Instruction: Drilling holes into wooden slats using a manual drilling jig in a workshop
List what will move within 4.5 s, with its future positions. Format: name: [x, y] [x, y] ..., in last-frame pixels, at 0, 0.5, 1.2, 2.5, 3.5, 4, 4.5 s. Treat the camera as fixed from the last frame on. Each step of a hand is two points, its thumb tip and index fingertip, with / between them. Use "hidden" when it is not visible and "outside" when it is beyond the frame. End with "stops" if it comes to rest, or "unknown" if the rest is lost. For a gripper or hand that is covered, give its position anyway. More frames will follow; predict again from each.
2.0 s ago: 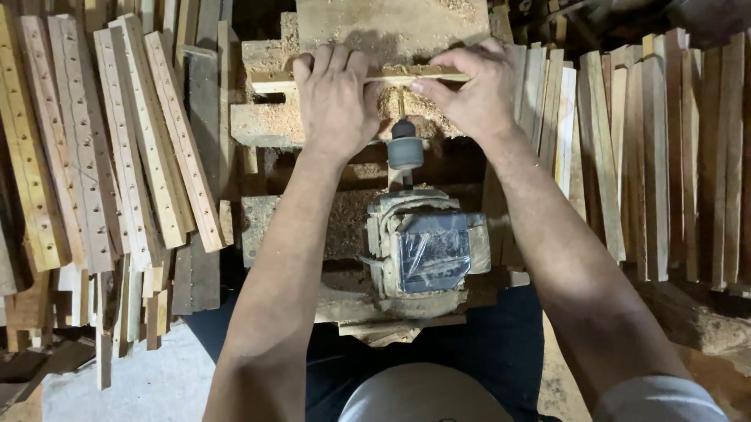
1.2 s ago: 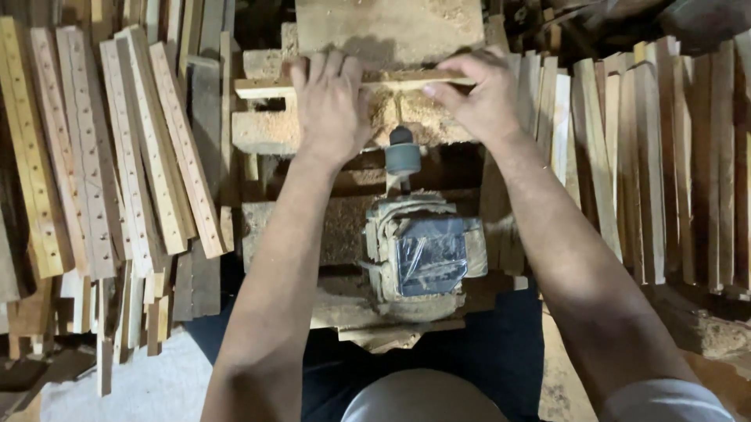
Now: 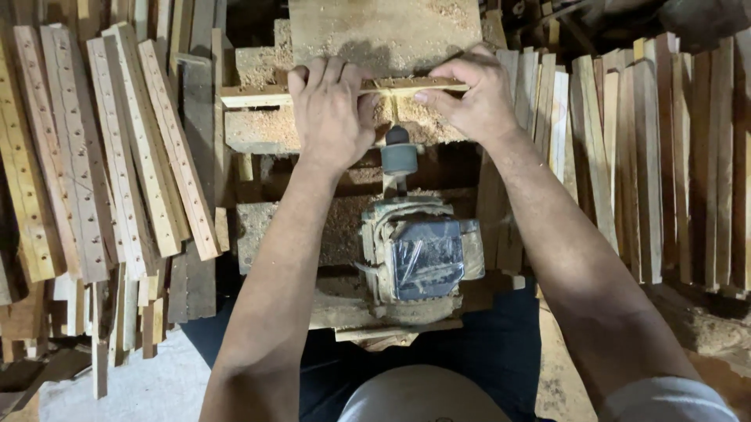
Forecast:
pale yellow slat with drilled holes: [344, 91] [327, 90] [319, 90] [291, 91] [283, 98] [300, 49] [106, 111]
left hand: [376, 97]/[363, 82] [378, 93]/[363, 73] [370, 93]/[349, 78] [362, 95]/[350, 80] [372, 98]/[363, 87] [290, 118]/[271, 98] [145, 209]/[116, 217]
right hand: [418, 97]/[431, 78] [411, 94]/[420, 75] [417, 92]/[421, 68] [411, 92]/[413, 72] [405, 98]/[411, 81] [332, 59]/[352, 71] [93, 123]/[135, 98]

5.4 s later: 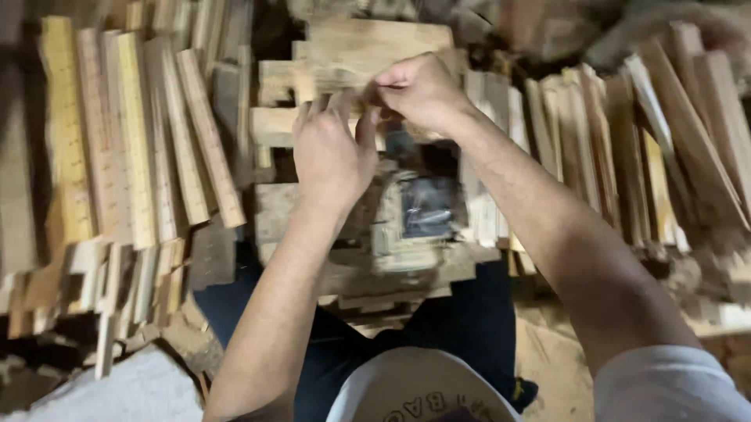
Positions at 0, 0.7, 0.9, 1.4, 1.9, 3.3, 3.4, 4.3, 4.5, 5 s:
bunch of greyish pale slats: [483, 164] [483, 164] [495, 141] [508, 159] [523, 160] [247, 155] [248, 155] [249, 170] stops
left hand: [372, 111]/[359, 96] [483, 193]/[462, 170] [490, 189]/[474, 178] [511, 181]/[499, 180] [536, 186]/[506, 168] [280, 198]/[240, 183] [262, 201]/[239, 184] [525, 176]/[519, 156] [524, 196]/[508, 189] [499, 193]/[485, 191]
right hand: [378, 91]/[372, 82] [495, 167]/[493, 157] [487, 163]/[494, 161] [517, 162]/[517, 157] [534, 163]/[535, 160] [269, 197]/[261, 169] [271, 198]/[265, 170] [498, 161]/[489, 150] [530, 191]/[524, 183] [510, 201]/[519, 202]

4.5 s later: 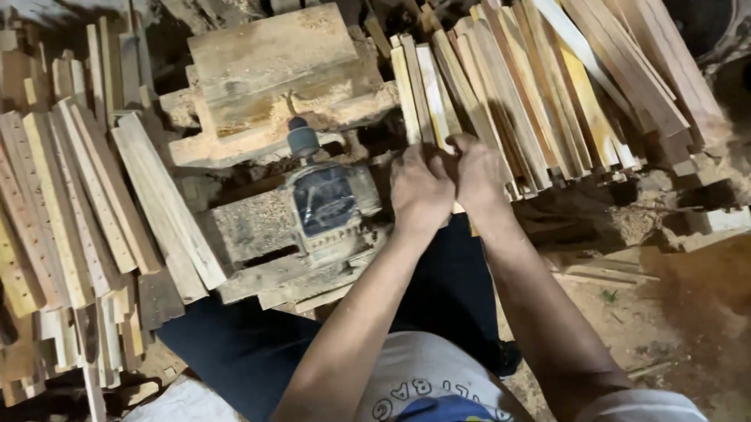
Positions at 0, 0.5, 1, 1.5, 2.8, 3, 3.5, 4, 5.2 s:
white slat with yellow streak: [437, 108] [437, 108] [443, 125] [438, 126] [190, 195] stops
left hand: [435, 159]/[424, 154] [423, 160]/[415, 160] [413, 162]/[416, 160] [427, 154]/[410, 146] [205, 200]/[205, 183] [369, 160]/[359, 135] [446, 169]/[438, 162] [424, 158]/[403, 155] [428, 143]/[426, 153]
right hand: [450, 150]/[443, 142] [432, 165]/[445, 163] [445, 151]/[459, 151] [441, 154]/[448, 152] [241, 227]/[207, 192] [365, 171]/[349, 146] [473, 169]/[461, 160] [430, 170]/[436, 163] [428, 145]/[437, 147]

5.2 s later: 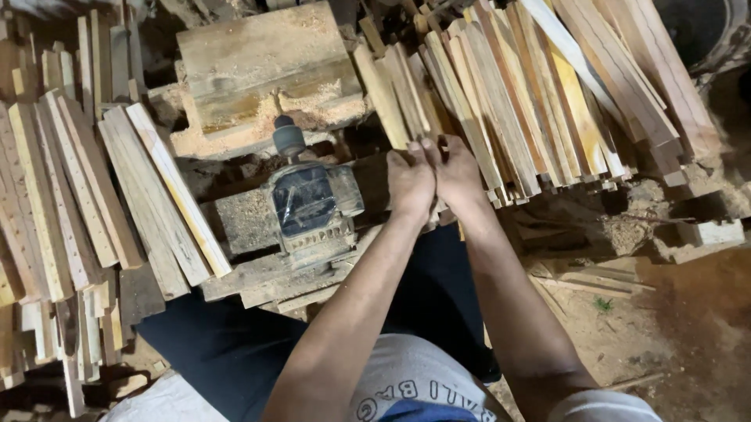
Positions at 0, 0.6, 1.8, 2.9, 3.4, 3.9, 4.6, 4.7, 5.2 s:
bunch of mixed yellow and brown slats: [406, 123] [186, 142] [166, 176] [178, 172] [173, 174] [162, 196] stops
left hand: [415, 141]/[414, 152] [191, 202]/[194, 187] [187, 205]/[158, 195] [197, 209]/[172, 195] [172, 217]/[154, 194] [175, 141]/[170, 119] [436, 148]/[434, 152] [438, 147]/[437, 153] [443, 151]/[442, 151]
right hand: [415, 144]/[425, 146] [185, 228]/[213, 181] [185, 213]/[187, 184] [182, 222]/[196, 197] [207, 229]/[213, 192] [204, 199]/[160, 140] [466, 154]/[452, 156] [457, 153]/[441, 156] [457, 146]/[459, 152]

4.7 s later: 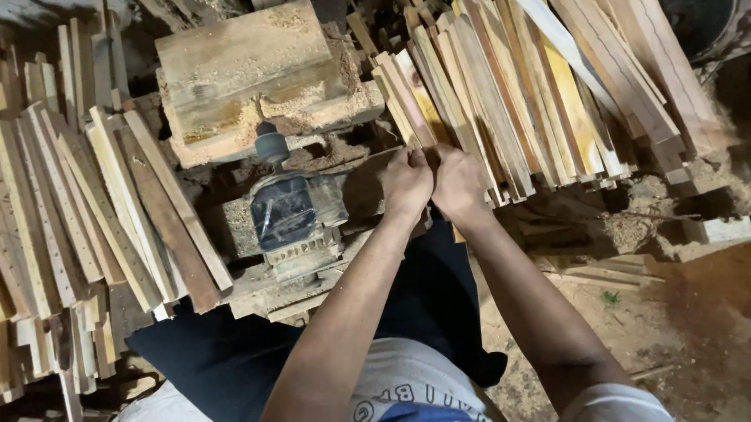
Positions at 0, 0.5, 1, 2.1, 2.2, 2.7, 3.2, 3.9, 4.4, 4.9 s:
pinkish slat with pencil line: [410, 117] [415, 117] [381, 98] [234, 86] [235, 84] [265, 76] [288, 76] [318, 66] stops
long beige slat: [448, 108] [455, 107] [430, 110] stops
left hand: [421, 150]/[423, 155] [425, 155]/[427, 154] [351, 107]/[346, 110] [154, 97]/[152, 101] [156, 98]/[142, 92] [210, 103]/[182, 86] [224, 106]/[214, 80] [246, 106]/[233, 89] [246, 106]/[234, 92] [246, 111]/[238, 94]
right hand: [442, 155]/[427, 159] [444, 146]/[447, 152] [418, 127]/[413, 143] [322, 50]/[316, 52] [327, 52]/[322, 46] [353, 47]/[354, 37] [253, 93]/[246, 78] [275, 92]/[274, 70] [277, 95]/[279, 73] [278, 96]/[279, 74]

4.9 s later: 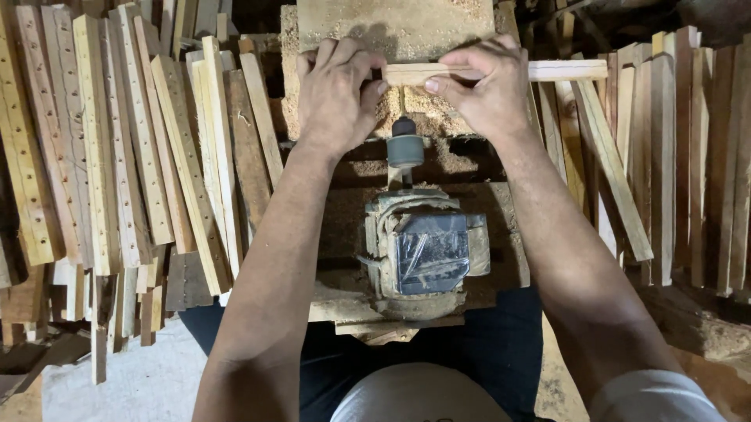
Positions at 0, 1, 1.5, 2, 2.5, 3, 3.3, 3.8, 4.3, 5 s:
pinkish slat with pencil line: [495, 71] [475, 69] [476, 72] [463, 64] [459, 68] [459, 73] [454, 74] [440, 71] [439, 72] [423, 65]
left hand: [383, 88]/[382, 66] [379, 84]/[376, 61] [380, 88]/[378, 67] [366, 79]/[365, 61] [379, 83]/[373, 61] [379, 89]/[373, 67] [373, 87]/[369, 66] [380, 83]/[365, 59] [378, 85]/[360, 64] [371, 83]/[357, 59]
right hand: [428, 83]/[443, 59] [427, 81]/[442, 58] [428, 86]/[444, 63] [437, 75]/[449, 44] [430, 82]/[445, 57] [427, 85]/[444, 63] [432, 88]/[446, 61] [430, 87]/[447, 58] [429, 85]/[448, 58] [440, 74]/[453, 48]

